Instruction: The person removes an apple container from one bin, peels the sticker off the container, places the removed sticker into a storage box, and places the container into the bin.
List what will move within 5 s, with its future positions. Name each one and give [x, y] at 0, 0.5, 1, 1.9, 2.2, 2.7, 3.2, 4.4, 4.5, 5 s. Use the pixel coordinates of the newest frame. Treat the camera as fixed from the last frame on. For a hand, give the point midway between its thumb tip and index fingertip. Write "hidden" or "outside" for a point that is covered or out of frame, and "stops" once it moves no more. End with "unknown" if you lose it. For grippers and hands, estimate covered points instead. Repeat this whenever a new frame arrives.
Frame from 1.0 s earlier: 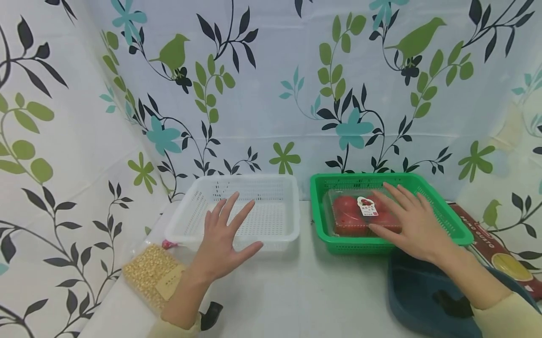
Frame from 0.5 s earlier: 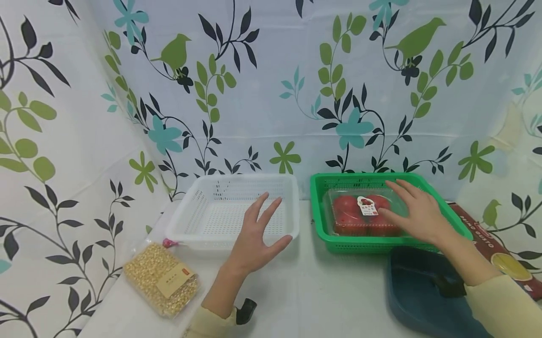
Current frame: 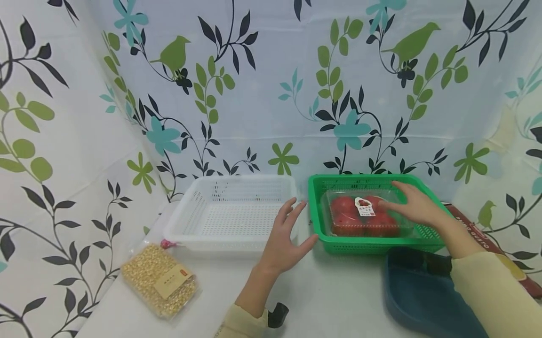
clear plastic container of red fruit: [364, 213] [364, 213] [364, 213] [363, 211] [362, 210] [363, 207] [371, 201] [354, 190] [347, 193] [325, 207]
white fruit label sticker: [364, 207] [364, 207] [364, 207] [362, 205] [360, 204] [359, 200] [367, 191] [352, 177] [346, 180] [324, 195]
left hand: [307, 218] [323, 222] [323, 226] [323, 227] [323, 228] [323, 228] [324, 228] [301, 211] [291, 212] [263, 210]
right hand: [381, 193] [389, 196] [394, 207] [394, 206] [388, 204] [389, 201] [400, 193] [390, 183] [384, 186] [366, 202]

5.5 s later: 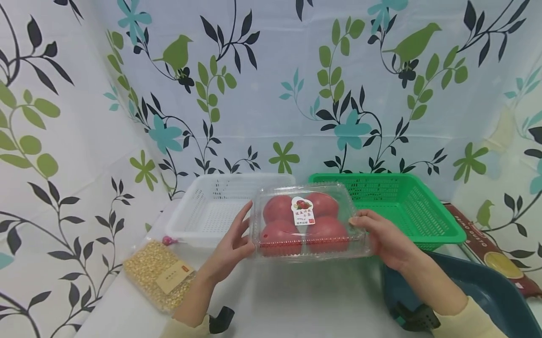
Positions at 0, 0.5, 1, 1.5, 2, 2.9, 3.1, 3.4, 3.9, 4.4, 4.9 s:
clear plastic container of red fruit: [305, 223] [295, 246] [292, 268] [294, 282] stops
white fruit label sticker: [302, 211] [293, 233] [290, 255] [293, 271] stops
left hand: [250, 221] [239, 238] [236, 258] [239, 272] [243, 277] [243, 275] [241, 270] [239, 261] [251, 259] [259, 264] [261, 269]
right hand: [346, 216] [337, 227] [338, 244] [338, 261] [335, 266] [338, 268] [341, 262] [343, 254] [324, 242] [295, 248] [287, 257]

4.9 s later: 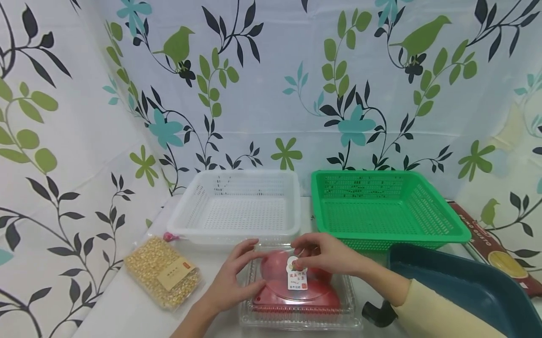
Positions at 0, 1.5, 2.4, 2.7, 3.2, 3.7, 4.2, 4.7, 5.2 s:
white fruit label sticker: [297, 274] [297, 274] [298, 272] [298, 272] [300, 271] [304, 266] [318, 262] [347, 253] [388, 255]
right hand: [290, 255] [288, 259] [291, 256] [293, 256] [295, 257] [299, 250] [312, 245] [344, 238] [383, 239]

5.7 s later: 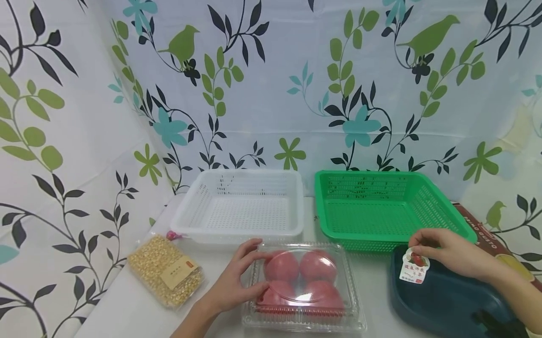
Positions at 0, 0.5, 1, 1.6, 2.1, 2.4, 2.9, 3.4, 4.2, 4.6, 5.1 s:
white fruit label sticker: [415, 267] [416, 282] [413, 289] [407, 286] stops
left hand: [267, 269] [267, 269] [267, 270] [267, 269] [267, 270] [267, 268] [261, 261] [252, 255] [251, 265] stops
right hand: [405, 249] [407, 264] [406, 273] [404, 271] [405, 259] [396, 251] [361, 245] [345, 251] [338, 266] stops

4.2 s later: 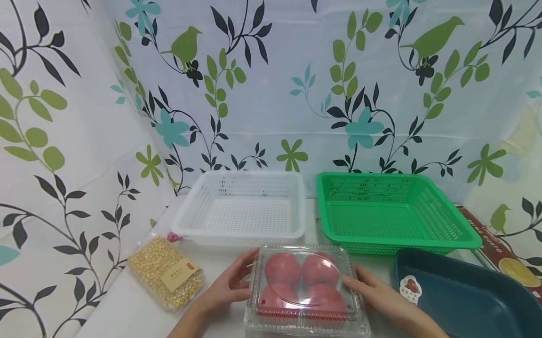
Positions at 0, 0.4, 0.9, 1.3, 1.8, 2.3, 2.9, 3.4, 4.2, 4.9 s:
clear plastic container of red fruit: [303, 287] [303, 287] [304, 287] [303, 286] [303, 289] [305, 290] [303, 281] [302, 268] [288, 238] [265, 199]
left hand: [252, 268] [253, 269] [253, 269] [252, 266] [252, 266] [250, 265] [245, 255] [244, 246] [225, 230] [211, 237]
right hand: [340, 269] [340, 269] [341, 268] [340, 268] [342, 268] [346, 267] [351, 263] [352, 255] [334, 227] [301, 191]

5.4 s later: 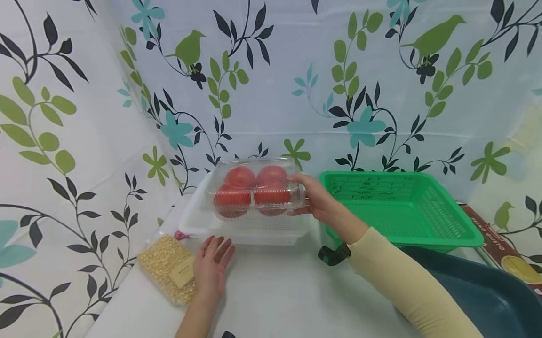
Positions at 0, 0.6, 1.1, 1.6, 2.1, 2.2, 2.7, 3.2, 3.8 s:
clear plastic container of red fruit: [256, 188] [246, 192] [243, 196] [243, 200] stops
right hand: [285, 177] [270, 180] [264, 184] [263, 191] [265, 195] [265, 196] [267, 198] [274, 192] [288, 188]

